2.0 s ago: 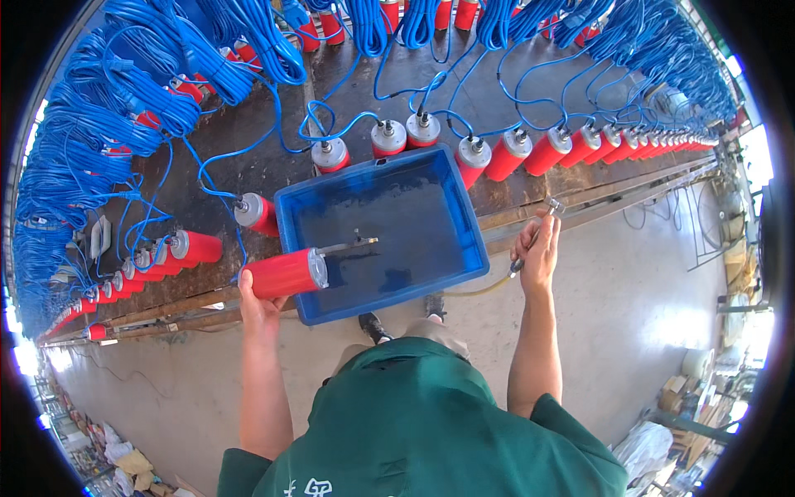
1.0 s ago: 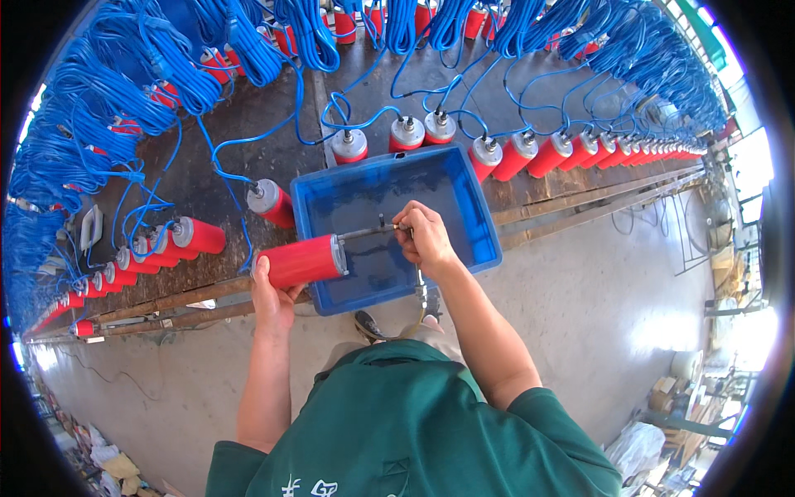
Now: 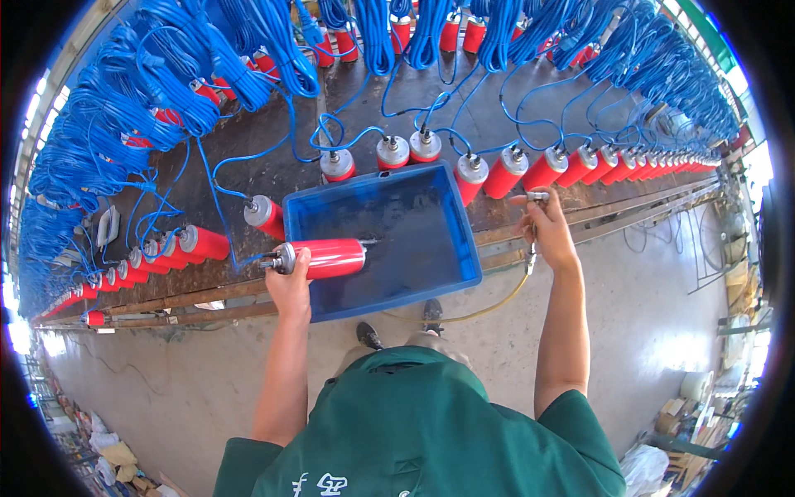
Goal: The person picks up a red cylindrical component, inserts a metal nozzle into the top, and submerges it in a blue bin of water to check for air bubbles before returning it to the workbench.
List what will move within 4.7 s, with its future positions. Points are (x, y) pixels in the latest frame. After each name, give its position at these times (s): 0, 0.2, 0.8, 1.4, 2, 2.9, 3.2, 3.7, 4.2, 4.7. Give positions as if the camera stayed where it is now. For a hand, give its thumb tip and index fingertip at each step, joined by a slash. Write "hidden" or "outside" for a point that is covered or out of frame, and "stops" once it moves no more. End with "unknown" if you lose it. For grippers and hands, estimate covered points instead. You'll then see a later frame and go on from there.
red cylinder with blue cable: (320, 258) (350, 246) (352, 253) (361, 249) stops
metal nozzle with crossbar: (369, 242) (384, 238) (409, 231) (414, 227) stops
metal air chuck on yellow hose: (534, 227) (518, 231) (486, 227) (482, 220) stops
left hand: (306, 246)/(290, 242) (334, 232)/(323, 231) (329, 257)/(328, 260) (349, 275)/(343, 270) (356, 275)/(349, 284) stops
right hand: (531, 198)/(532, 188) (506, 203)/(509, 201) (473, 197)/(483, 196) (481, 217)/(483, 210) (456, 241)/(461, 219) unknown

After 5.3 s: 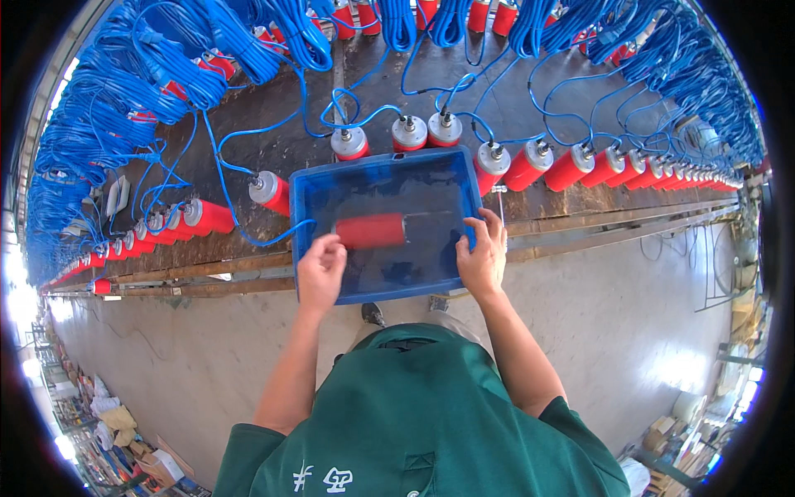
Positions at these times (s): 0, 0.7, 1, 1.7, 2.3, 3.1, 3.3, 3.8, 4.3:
red cylinder with blue cable: (370, 231) (374, 230) (371, 228) (320, 245) (292, 261) stops
metal nozzle with crossbar: (427, 214) (423, 214) (422, 213) (387, 237) (351, 237) (359, 244) stops
left hand: (342, 245)/(338, 234) (365, 247)/(375, 211) (363, 244)/(377, 205) (298, 265)/(332, 216) (294, 278)/(305, 231) stops
right hand: (466, 235)/(470, 218) (462, 235)/(466, 218) (457, 235)/(462, 218) (411, 233)/(417, 215) (363, 239)/(366, 229) (364, 250)/(369, 220) (376, 248)/(389, 230) (368, 243)/(362, 227) (367, 250)/(371, 231)

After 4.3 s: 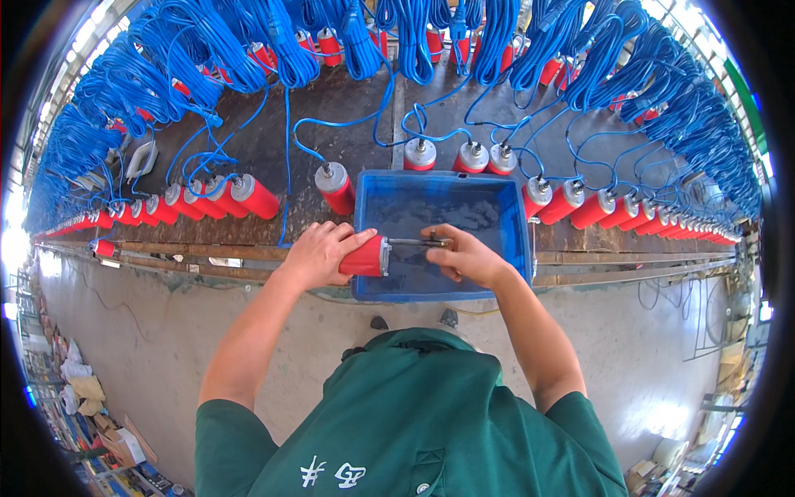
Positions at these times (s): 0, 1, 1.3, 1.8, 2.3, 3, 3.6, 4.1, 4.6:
red cylinder with blue cable: (354, 255) (355, 256) (356, 256) (355, 254) (361, 258) (356, 257) (294, 197) stops
metal nozzle with crossbar: (417, 242) (403, 243) (402, 242) (412, 240) (410, 247) (408, 256) (512, 285) (480, 266) (488, 274)
left hand: (346, 268)/(375, 226) (346, 271)/(376, 227) (348, 272)/(377, 227) (348, 271)/(376, 226) (349, 274)/(378, 230) (322, 233)/(324, 234) (306, 188)/(279, 170) (306, 191)/(277, 172) (358, 184)/(326, 160)
right hand: (427, 253)/(427, 238) (400, 240)/(409, 237) (404, 246)/(415, 244) (408, 247)/(414, 235) (374, 261)/(383, 246) (387, 278)/(396, 241) (487, 278)/(490, 270) (460, 265)/(464, 258) (491, 290)/(494, 277)

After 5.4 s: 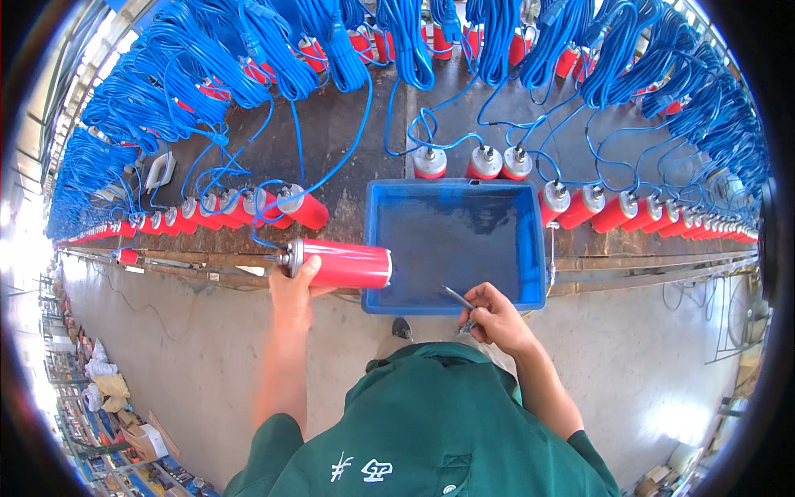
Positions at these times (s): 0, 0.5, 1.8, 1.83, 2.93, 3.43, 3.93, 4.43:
red cylinder with blue cable: (339, 265) (356, 272) (355, 267) (354, 267) (353, 267) (365, 267) (367, 265) (371, 265)
metal nozzle with crossbar: (463, 301) (450, 284) (422, 281) (422, 280) (421, 279) (431, 280) (438, 275) (438, 278)
left hand: (319, 252)/(306, 239) (318, 253)/(332, 253) (314, 251)/(336, 252) (314, 251)/(336, 252) (313, 250)/(332, 248) (328, 250)/(343, 249) stops
right hand: (475, 309)/(470, 297) (463, 290)/(460, 280) (446, 274)/(445, 280) (446, 273)/(446, 281) (441, 272)/(447, 278) (454, 267)/(444, 265) (451, 263)/(446, 267) (450, 272)/(448, 259)

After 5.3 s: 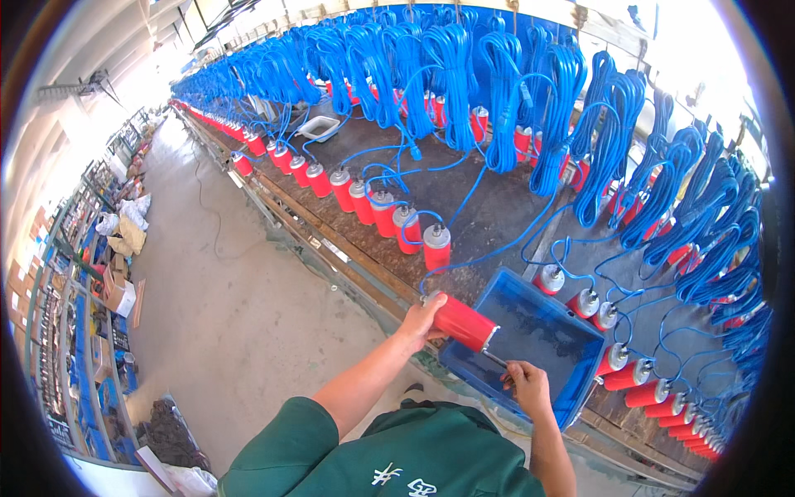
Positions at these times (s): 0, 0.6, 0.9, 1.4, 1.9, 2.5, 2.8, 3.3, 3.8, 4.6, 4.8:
red cylinder with blue cable: (463, 323) (457, 324) (449, 316) (447, 317) (450, 318) (453, 319) (455, 319) (456, 319) (480, 328) (515, 336) (522, 336)
metal nozzle with crossbar: (499, 362) (496, 359) (505, 358) (503, 360) (503, 361) (503, 361) (503, 359) (503, 360) (520, 366) (565, 361) (568, 354)
metal air chuck on yellow hose: (587, 398) (587, 398) (587, 398) (581, 391) (599, 436) (521, 400) (512, 400) (513, 400) (609, 428) (592, 420) (596, 416)
left hand: (443, 291)/(445, 297) (437, 291)/(443, 297) (429, 286)/(434, 288) (422, 285)/(429, 289) (427, 286)/(432, 289) (431, 287)/(442, 295) (434, 288)/(443, 296) (433, 288)/(442, 295) (475, 307)/(463, 297) (492, 339)/(488, 338) (490, 353)/(486, 341)
right hand: (508, 363)/(508, 361) (507, 360)/(507, 361) (513, 360)/(517, 356) (576, 397)/(585, 396) (622, 425)/(623, 412) (535, 371)/(528, 368) (531, 369)/(523, 365) (528, 368)/(521, 365) (625, 413)/(631, 406) (609, 396)/(608, 403) (612, 389)/(615, 394)

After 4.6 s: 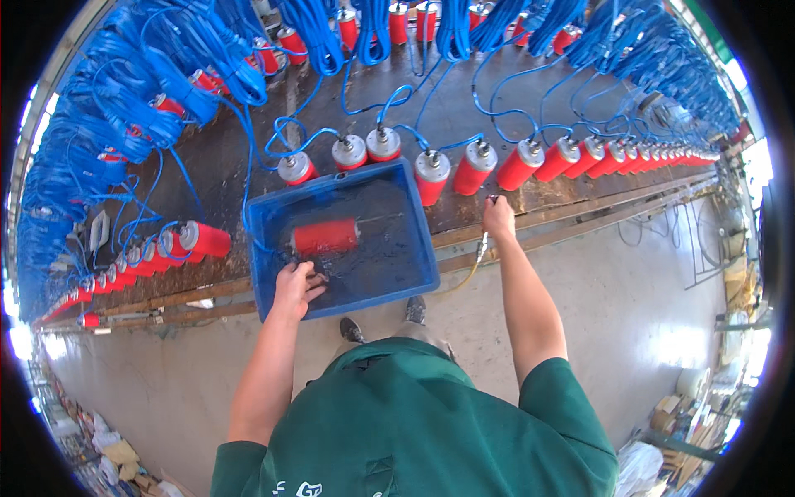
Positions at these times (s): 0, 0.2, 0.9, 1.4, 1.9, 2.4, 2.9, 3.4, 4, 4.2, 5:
metal air chuck on yellow hose: (487, 230) (490, 222) (470, 221) stops
left hand: (311, 259)/(312, 258) (315, 273)/(308, 264) (319, 278)/(317, 274) stops
right hand: (485, 195)/(492, 200) (484, 186)/(493, 186) (449, 222)/(452, 216) (422, 243)/(428, 217) stops

